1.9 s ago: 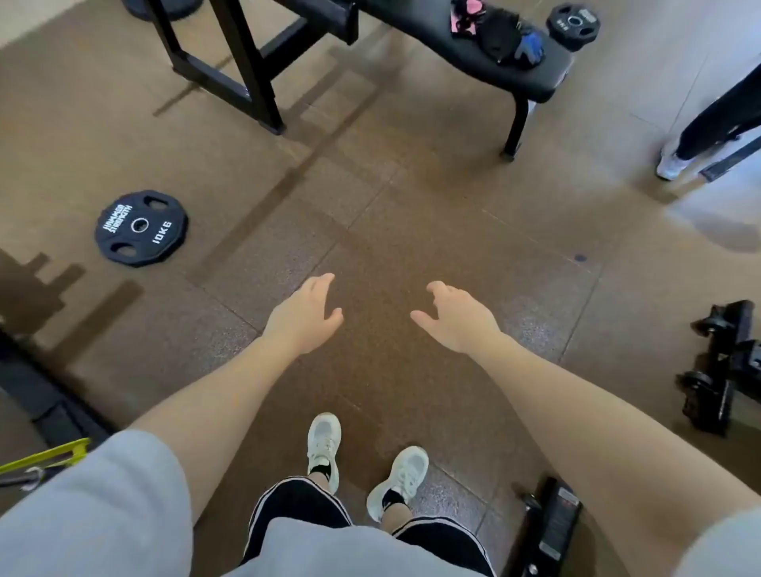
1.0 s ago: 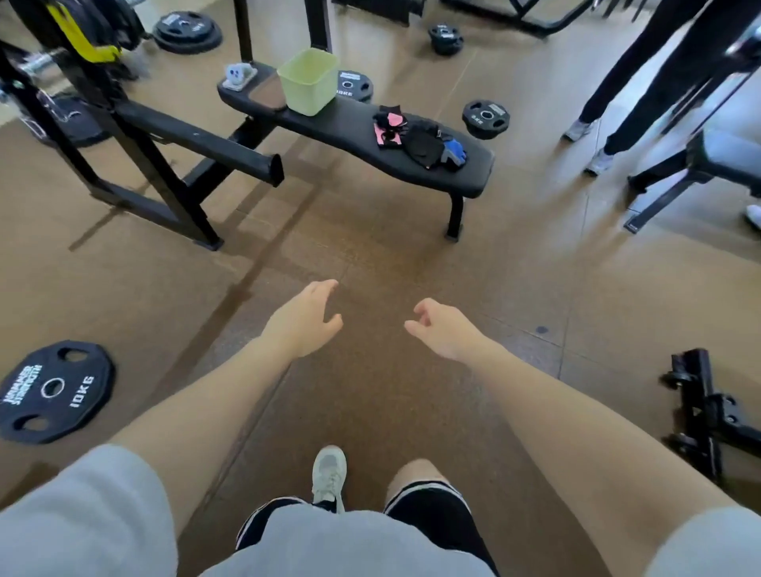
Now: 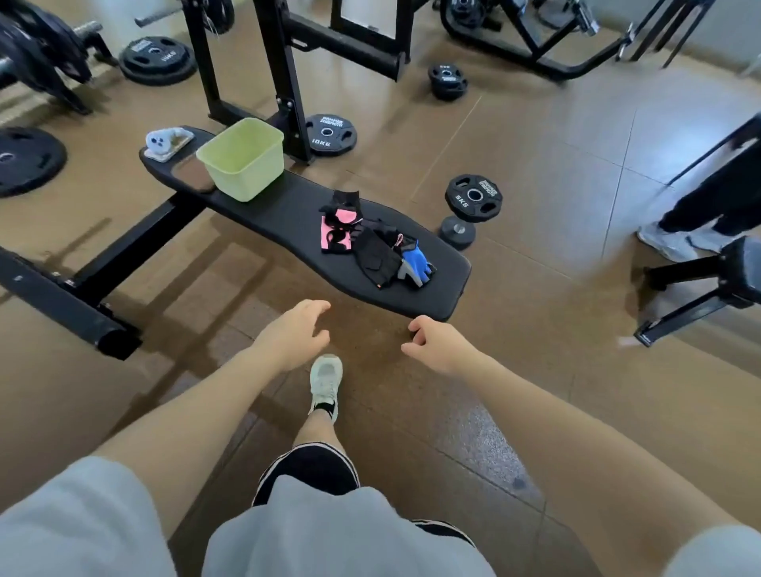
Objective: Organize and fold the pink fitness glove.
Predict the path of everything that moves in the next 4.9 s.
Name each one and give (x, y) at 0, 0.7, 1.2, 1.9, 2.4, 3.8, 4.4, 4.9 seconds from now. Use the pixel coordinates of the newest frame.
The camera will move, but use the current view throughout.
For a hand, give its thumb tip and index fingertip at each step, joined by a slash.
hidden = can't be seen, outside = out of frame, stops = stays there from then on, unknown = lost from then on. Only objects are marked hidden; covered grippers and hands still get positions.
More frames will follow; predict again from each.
pink fingerless fitness glove: (335, 238) (335, 238) (335, 238) (337, 226) (338, 183) (213, 147) (215, 161) (242, 178)
black glove with orange fingertips: (376, 257) (376, 257) (371, 256) (376, 249) (380, 177) (245, 146) (233, 154) (273, 184)
left hand: (327, 328)/(329, 299) (338, 212)/(337, 202) (324, 240)/(316, 238) (337, 235)/(335, 235) (334, 165)/(325, 163) (204, 115)/(216, 114) (219, 105)/(237, 106) (261, 151)/(266, 143)
right hand: (402, 342)/(410, 326) (380, 217)/(384, 214) (372, 234)/(375, 229) (374, 233)/(372, 233) (371, 156)/(373, 150) (232, 129)/(228, 118) (256, 134)/(232, 117) (287, 160)/(291, 143)

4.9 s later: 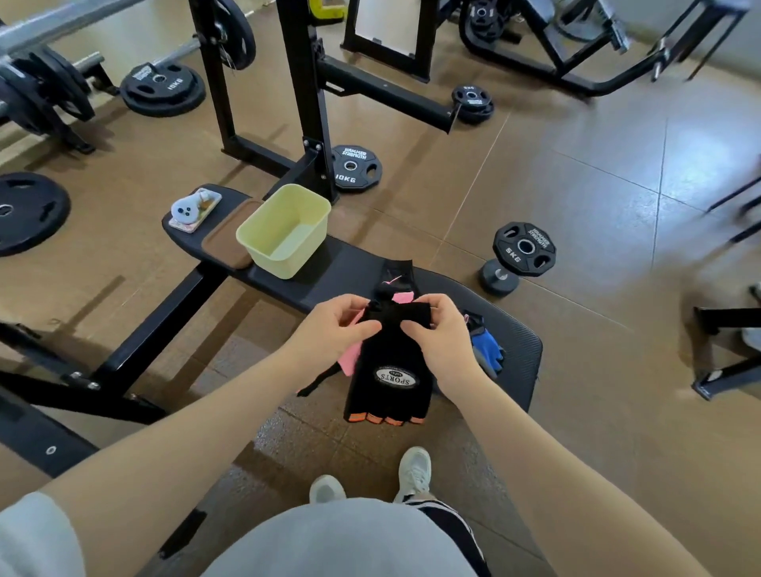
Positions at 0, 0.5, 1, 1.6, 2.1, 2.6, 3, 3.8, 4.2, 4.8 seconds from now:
pink fingerless fitness glove: (350, 355) (432, 347) (494, 330) (457, 346) (455, 338) (442, 349) (434, 346) (492, 305) (505, 314) (513, 312)
black glove with orange fingertips: (391, 363) (498, 354) (491, 288) (409, 327) stops
black glove with pink trim: (466, 310) (466, 310) (466, 310) (466, 310) (466, 310) (457, 324) (462, 320) (514, 288) (531, 300) (524, 301)
dark grey and black glove: (435, 314) (435, 314) (435, 314) (435, 314) (460, 276) (426, 336) stops
left hand: (377, 324)/(381, 311) (444, 318)/(451, 314) (487, 307)/(489, 305) (448, 334)/(441, 338) (446, 324)/(446, 333) (427, 340)/(433, 348) (417, 340)/(426, 345) (488, 295)/(493, 285) (496, 291)/(510, 283) (529, 298)/(507, 285)
right hand: (402, 323)/(410, 305) (519, 331)/(518, 328) (510, 275)/(511, 271) (463, 307)/(460, 304) (463, 282)/(461, 278) (465, 311)/(460, 306) (463, 311)/(464, 308) (508, 265)/(505, 271) (508, 274)/(516, 279) (510, 285)/(488, 298)

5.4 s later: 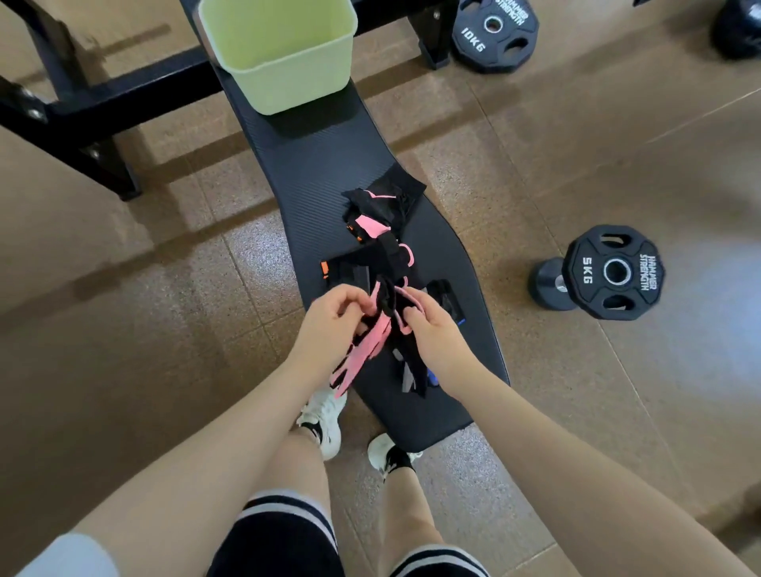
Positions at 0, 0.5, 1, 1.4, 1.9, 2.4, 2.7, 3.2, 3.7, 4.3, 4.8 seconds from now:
pink fingerless fitness glove: (361, 347) (298, 178) (348, 167) (378, 201) (373, 200) (388, 151) (369, 135) (352, 138) (345, 192) (305, 190) (336, 158)
black glove with pink trim: (410, 333) (340, 207) (330, 226) stops
black glove with pink trim: (402, 259) (402, 259) (386, 247) (379, 280) (379, 274) (440, 218) (418, 173) (372, 200) (373, 223) (349, 240) (346, 210)
left hand: (353, 306)/(372, 308) (303, 168)/(312, 156) (345, 162)/(355, 156) (376, 195)/(386, 190) (371, 191)/(377, 185) (388, 132)/(401, 130) (397, 119)/(421, 121) (374, 90)/(399, 141) (427, 101)/(434, 136) (325, 159)/(322, 177) (335, 141)/(342, 151)
right hand: (410, 310)/(393, 285) (325, 194)/(362, 183) (396, 247)/(398, 241) (408, 264)/(418, 261) (394, 275)/(406, 276) (457, 213)/(460, 189) (457, 177)/(468, 150) (425, 168)/(453, 148) (472, 143)/(416, 102) (356, 238)/(386, 236) (411, 214)/(421, 215)

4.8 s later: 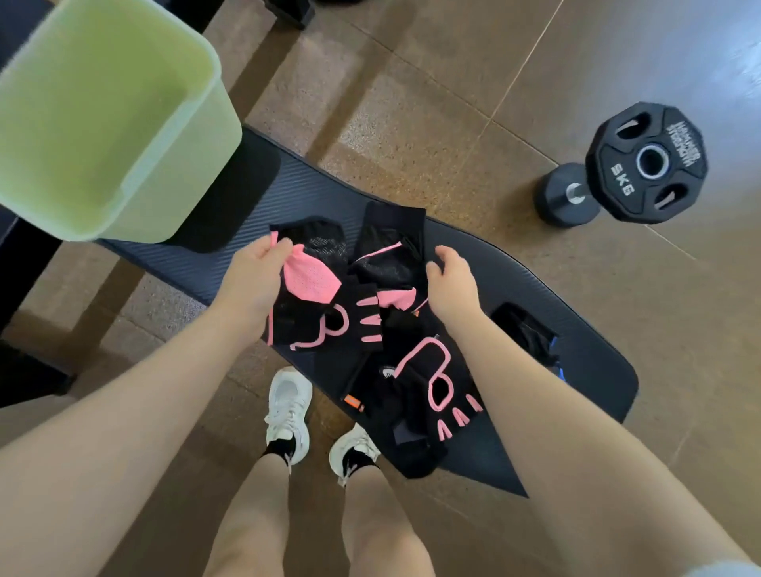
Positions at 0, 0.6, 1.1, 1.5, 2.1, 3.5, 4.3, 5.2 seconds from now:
pink fingerless fitness glove: (309, 262) (316, 261) (326, 299) (313, 317) (302, 311) (256, 304) (283, 288) (246, 315)
pink fingerless fitness glove: (390, 276) (390, 276) (390, 276) (390, 276) (390, 276) (399, 266) (397, 308) (438, 301)
black glove with orange fingertips: (394, 232) (474, 238) (365, 307) (354, 337) (437, 389) (441, 396) stops
black glove with pink trim: (327, 324) (327, 324) (327, 324) (327, 324) (327, 324) (327, 324) (327, 324) (323, 348)
left hand: (294, 242)/(311, 247) (300, 246)/(315, 237) (318, 290)/(344, 274) (332, 298)/(351, 275) (278, 289)/(291, 289) (232, 294)/(244, 288) (277, 324)/(280, 304) (234, 303)/(232, 292)
right hand: (433, 262)/(438, 248) (476, 245)/(487, 238) (351, 363)/(340, 309) (413, 336)/(407, 298) (469, 367)/(470, 362) (378, 292)/(372, 279) (412, 305)/(398, 276) (351, 340)/(373, 308)

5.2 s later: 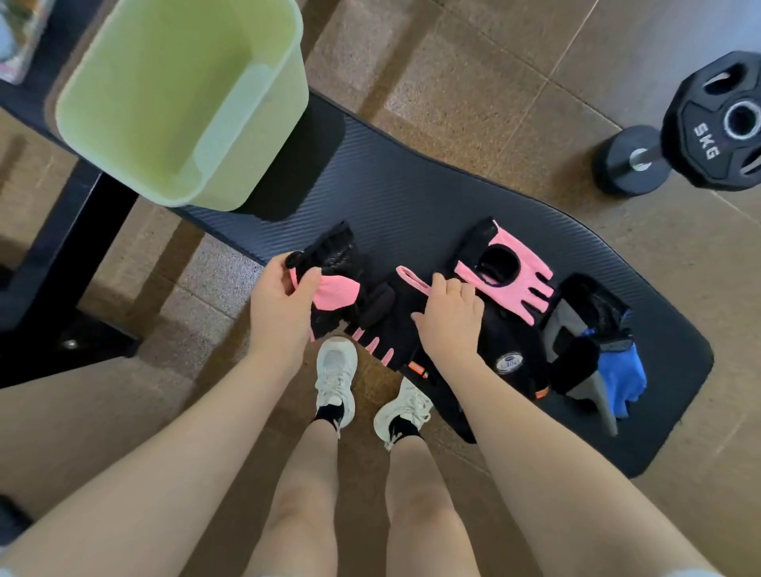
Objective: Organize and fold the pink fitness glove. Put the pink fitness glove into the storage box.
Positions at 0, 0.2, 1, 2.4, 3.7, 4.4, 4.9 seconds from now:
pink fingerless fitness glove: (327, 280) (311, 272) (399, 278) (428, 217) hidden (145, 205) outside
pink fingerless fitness glove: (504, 270) (504, 270) (504, 270) (559, 281) hidden (163, 156) outside
black glove with pink trim: (390, 315) (390, 296) (446, 332) (400, 281) stops
left hand: (316, 268)/(315, 257) (307, 265)/(298, 254) (386, 341)/(418, 324) (415, 204)/(429, 209) unknown
right hand: (416, 308)/(437, 277) (417, 281)/(425, 284) (419, 325)/(419, 291) (574, 237)/(577, 233) outside (329, 18)/(302, 31) outside

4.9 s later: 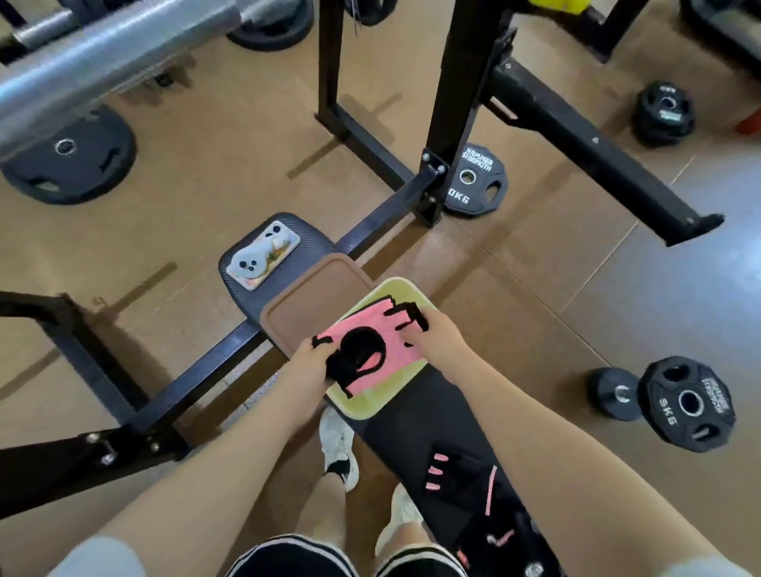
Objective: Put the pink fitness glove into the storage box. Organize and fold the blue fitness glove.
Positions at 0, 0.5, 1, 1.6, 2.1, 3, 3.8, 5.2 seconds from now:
pink fingerless fitness glove: (369, 345) (377, 341) (374, 352) (356, 356) (356, 356) hidden hidden hidden
blue and grey fitness glove: (586, 559) (586, 559) (586, 559) (586, 559) (586, 559) (586, 559) (588, 560) outside
left hand: (333, 349)/(335, 345) (355, 333)/(355, 322) (334, 358)/(334, 363) (409, 377)/(403, 358) outside/(515, 568) outside (560, 561)/(583, 566) outside
right hand: (406, 335)/(410, 336) (403, 331)/(397, 337) (406, 337)/(400, 336) (534, 420)/(521, 407) outside outside/(619, 571) (602, 545)/(604, 531) outside

